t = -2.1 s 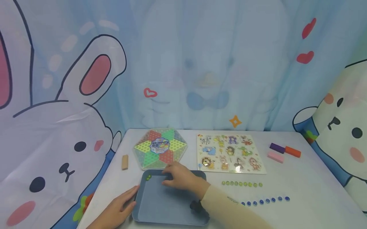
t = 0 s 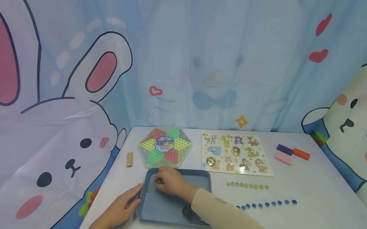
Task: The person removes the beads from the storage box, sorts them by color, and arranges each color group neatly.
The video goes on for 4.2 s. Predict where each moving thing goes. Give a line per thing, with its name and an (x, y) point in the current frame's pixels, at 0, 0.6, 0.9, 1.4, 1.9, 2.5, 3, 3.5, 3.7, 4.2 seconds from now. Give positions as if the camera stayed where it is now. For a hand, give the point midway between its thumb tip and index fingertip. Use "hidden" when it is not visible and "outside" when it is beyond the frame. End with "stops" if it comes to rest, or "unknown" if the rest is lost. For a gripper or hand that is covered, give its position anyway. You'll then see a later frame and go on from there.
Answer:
green glass bead: hidden (179, 170) (196, 166) (232, 164) (261, 170) (273, 187) stops
right hand: (161, 185) (183, 172) (201, 167) (238, 166) (265, 175) (278, 187) (282, 183) (268, 173) (251, 165) (203, 157)

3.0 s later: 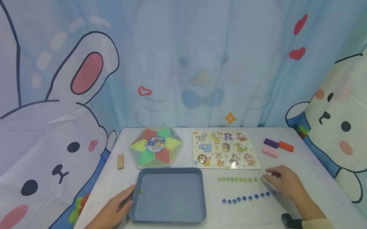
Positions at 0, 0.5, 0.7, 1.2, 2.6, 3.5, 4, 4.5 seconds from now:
green glass bead: (140, 191) (140, 191) (140, 191) (140, 191) hidden hidden (180, 165) (223, 155)
right hand: (269, 175) (257, 166) (241, 159) (194, 155) (145, 193) (159, 181) (185, 165) (228, 156)

